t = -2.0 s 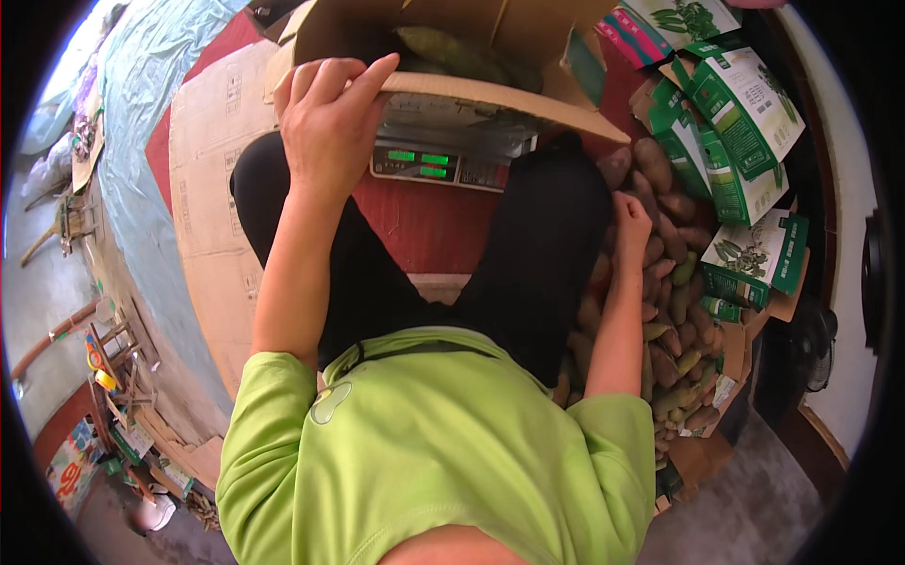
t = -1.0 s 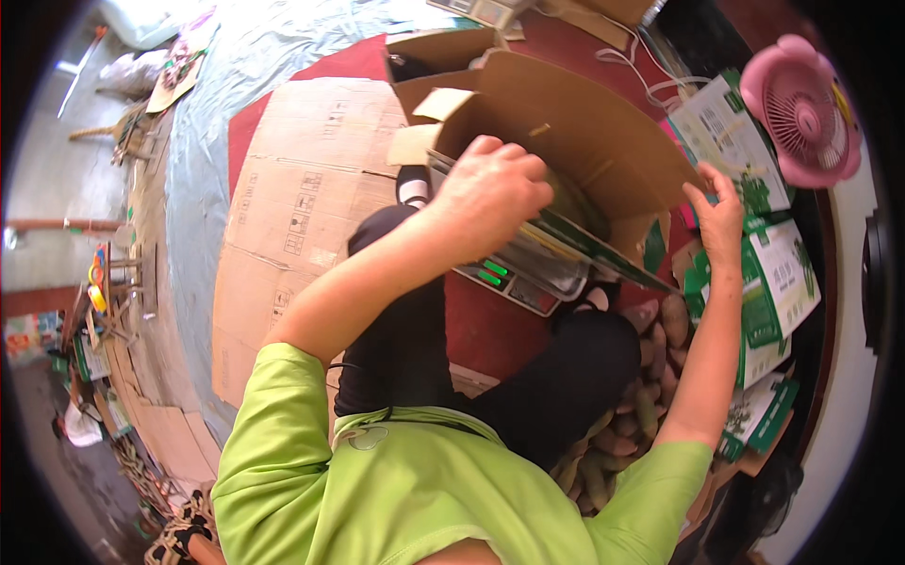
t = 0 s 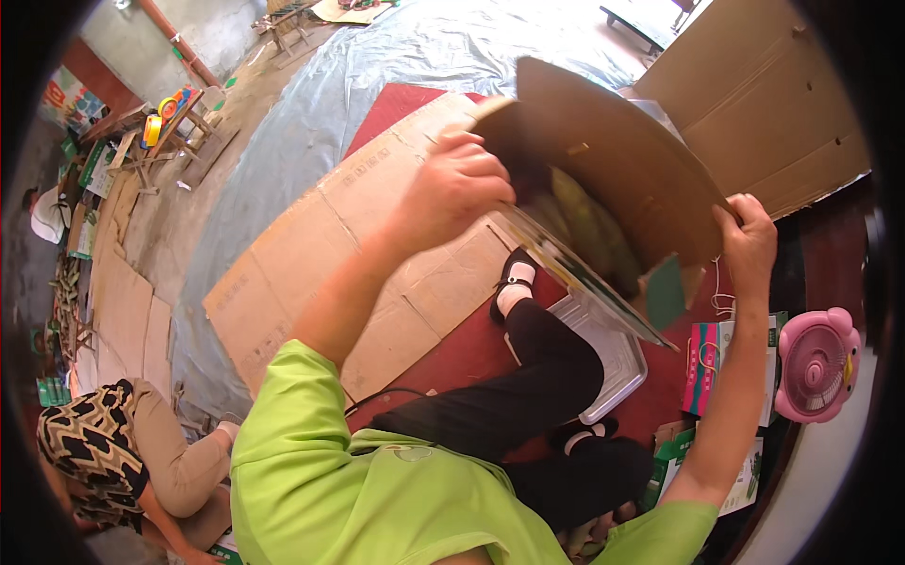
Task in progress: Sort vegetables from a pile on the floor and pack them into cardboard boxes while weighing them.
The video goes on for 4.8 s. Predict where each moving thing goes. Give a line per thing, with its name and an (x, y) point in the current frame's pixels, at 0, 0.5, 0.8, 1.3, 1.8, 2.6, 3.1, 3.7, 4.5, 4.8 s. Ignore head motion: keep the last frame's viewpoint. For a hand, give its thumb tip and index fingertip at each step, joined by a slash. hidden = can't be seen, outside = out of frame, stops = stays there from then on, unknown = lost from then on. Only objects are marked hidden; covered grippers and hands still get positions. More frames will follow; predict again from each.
green and white cardboard radish box: (594, 212) (404, 234) (440, 369) stops
left hand: (504, 205)/(503, 202) (281, 229)/(278, 233) (253, 244)/(254, 230) (512, 273)/(522, 272) (636, 432)/(643, 435) (577, 379)/(587, 377) (565, 371)/(572, 365) (567, 376)/(574, 370) (579, 392)/(590, 384) (588, 391)/(598, 386)
right hand: (719, 207)/(725, 210) (438, 242)/(445, 245) (379, 253)/(390, 253) (685, 354)/(680, 350) (602, 474)/(599, 471) outside outside outside outside outside

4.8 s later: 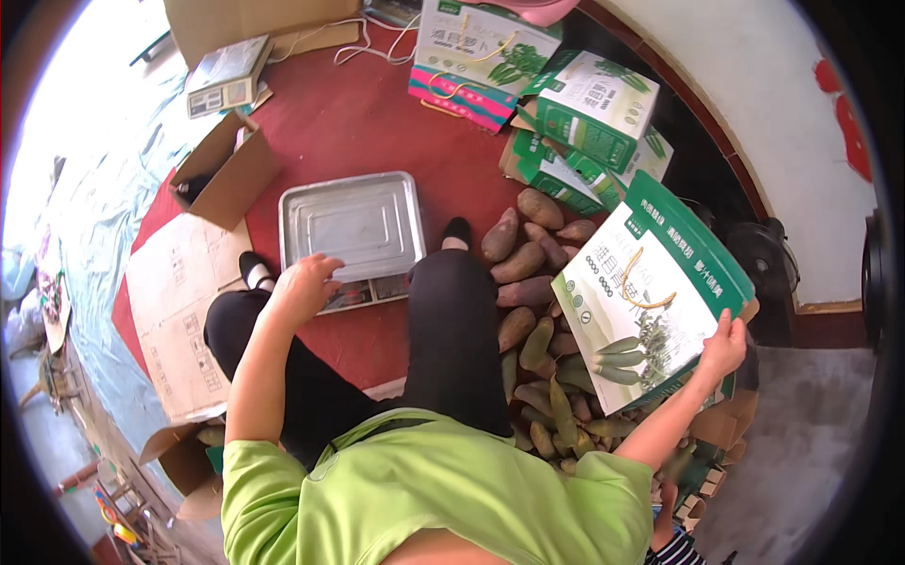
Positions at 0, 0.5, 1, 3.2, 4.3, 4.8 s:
green and white cardboard radish box: (651, 297) (520, 167) (320, 207) (323, 210) (328, 226) (326, 223)
left hand: (337, 284)/(340, 267) (331, 276)/(333, 255) (316, 271)/(312, 234) (293, 258)/(304, 238) (287, 265)/(308, 233) (281, 267)/(304, 232)
right hand: (729, 309)/(722, 324) (636, 180)/(630, 197) (436, 189)/(432, 189) unknown

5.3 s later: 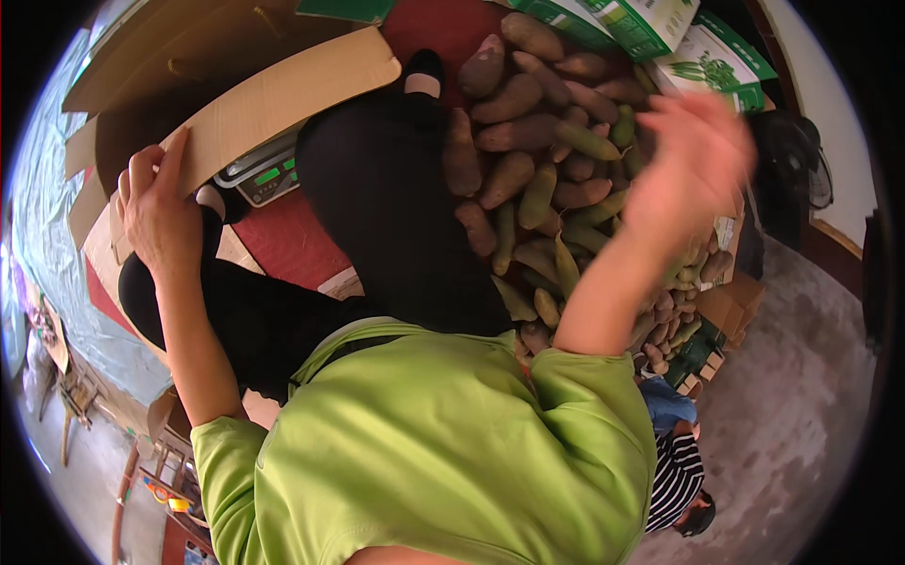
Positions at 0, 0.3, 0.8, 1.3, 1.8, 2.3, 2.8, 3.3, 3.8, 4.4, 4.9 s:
green and white cardboard radish box: (226, 92) (231, 80) (235, 57) (227, 71) (220, 69) (202, 71) (196, 79) (223, 74) (224, 82) stops
long green radish: (537, 195) (537, 195) (544, 190) (540, 209) (526, 69) (199, 67) hidden hidden hidden hidden hidden
left hand: (172, 188)/(185, 130) (168, 193)/(179, 132) (169, 190)/(177, 133) (185, 186)/(193, 133) (187, 175)/(193, 130) (191, 174)/(195, 135) (190, 174)/(196, 137) (175, 184)/(192, 126) (171, 185)/(188, 125) (159, 187)/(177, 127) (181, 189)/(192, 133)
right hand: (691, 149)/(696, 117) (541, 191)/(564, 195) (522, 201)/(531, 210) (537, 214)/(529, 217) (562, 148)/(557, 117) (223, 66)/(242, 24) (274, 85)/(277, 67) outside (493, 199)/(495, 194) (518, 223)/(531, 213) (547, 264)/(554, 251)

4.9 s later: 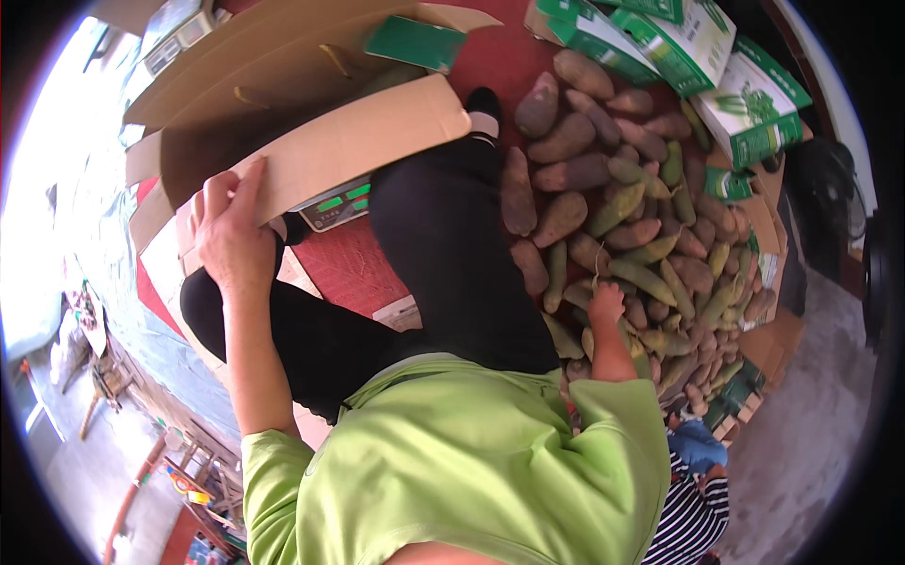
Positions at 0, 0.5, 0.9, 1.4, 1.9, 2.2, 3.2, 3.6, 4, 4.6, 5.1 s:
green and white cardboard radish box: (297, 113) (283, 113) (271, 123) (262, 130) (282, 137) (300, 123) (304, 102) (298, 107) (276, 121) (268, 132) (280, 134)
green radish with long thin root: (611, 311) (586, 183) (267, 8) (172, 127) hidden hidden hidden hidden hidden hidden hidden
thick green radish: hidden hidden hidden hidden hidden hidden hidden (586, 316) (595, 239) (225, 33) hidden
left hand: (248, 213)/(261, 162) (256, 208)/(266, 161) (260, 205)/(270, 160) (273, 209)/(276, 167) (254, 213)/(269, 166) (249, 215)/(268, 162) (230, 212)/(251, 154) (244, 214)/(264, 157) (259, 208)/(270, 161) (264, 206)/(274, 160) (251, 205)/(267, 156)
right hand: (595, 301)/(602, 289) (601, 178)/(615, 150) outside (232, 122)/(207, 99) (220, 130)/(212, 94) (539, 66)/(531, 34) (570, 300)/(570, 283) (577, 311)/(574, 294) (589, 246)/(603, 219) (234, 51)/outside (330, 86)/(315, 28)

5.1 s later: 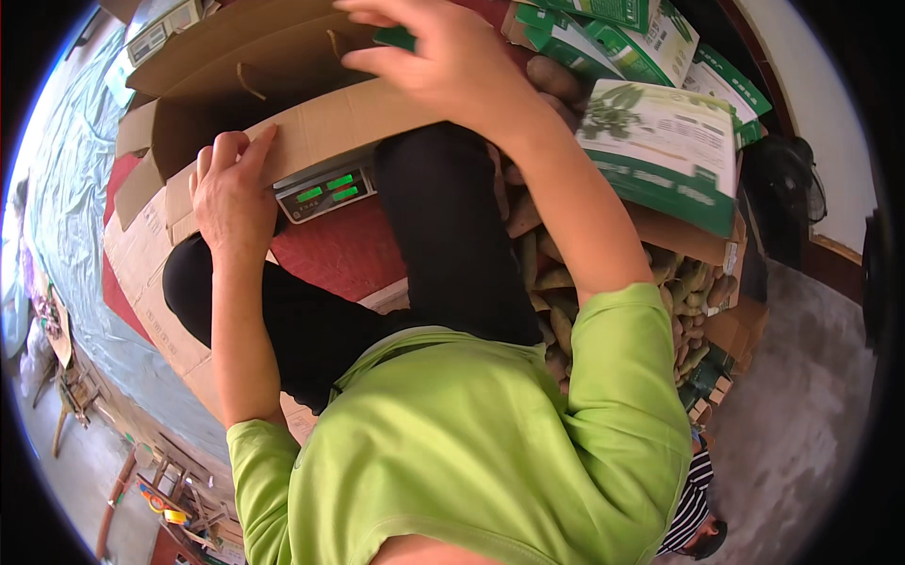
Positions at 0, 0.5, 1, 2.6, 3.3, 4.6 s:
green and white cardboard radish box: (290, 106) (305, 85) (302, 81) (307, 73) (301, 92) (277, 103)
green and white cardboard radish box: (658, 155) (673, 159) (673, 158) (741, 50) (678, 6) (678, 6)
left hand: (252, 176)/(275, 127) (241, 185)/(266, 129) (243, 187)/(265, 128) (244, 191)/(262, 134) (233, 186)/(264, 127) (262, 188)/(275, 141)
right hand: (369, 56)/(366, 3) (604, 212)/(604, 209) (569, 185)/(604, 194) (750, 108)/(743, 108) (515, 256)/(520, 245) (528, 293)/(533, 290)

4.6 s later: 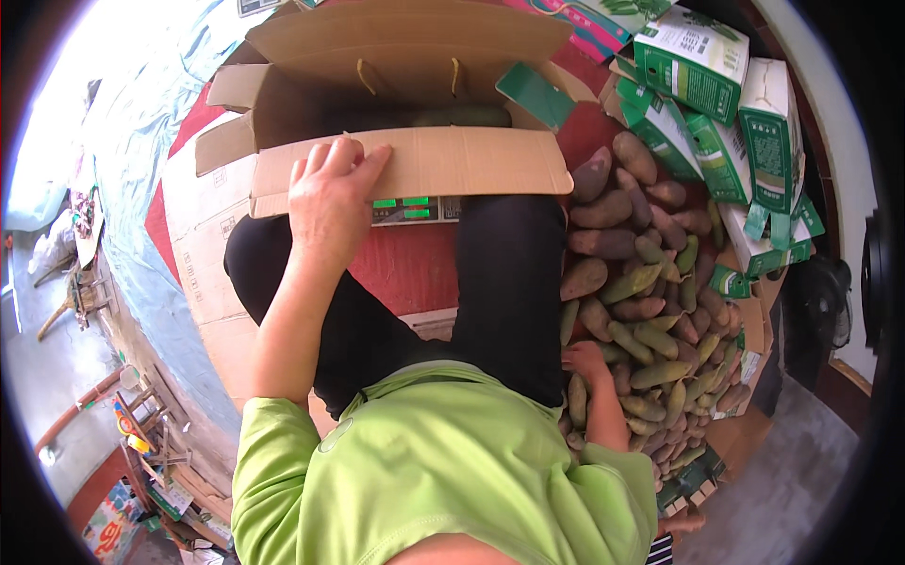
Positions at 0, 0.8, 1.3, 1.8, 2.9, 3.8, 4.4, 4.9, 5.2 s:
green and white cardboard radish box: (396, 113) (393, 108) (420, 115) (433, 104) (418, 104) (394, 109) (390, 112) (430, 112) (432, 101)
smooth green radish: (580, 364) (476, 104) (427, 106) (427, 106) (427, 106) (427, 106) hidden hidden hidden
long green radish: hidden hidden hidden (611, 356) (602, 353) (673, 246) (432, 98) stops
left hand: (358, 188)/(385, 149) (388, 192)/(403, 158) (364, 177)/(397, 145) (345, 177)/(382, 138) (358, 184)/(388, 144) (375, 173)/(397, 145) (377, 168)/(399, 140) (352, 175)/(390, 140) (347, 176)/(384, 139)
right hand: (560, 356)/(564, 354) (503, 104)/(513, 102) (600, 104)/(595, 92) (573, 326)/(573, 327) (613, 334)/(612, 329) (708, 266)/(726, 253) (605, 70)/(598, 49) (568, 284)/(568, 277) (547, 325)/(548, 321)

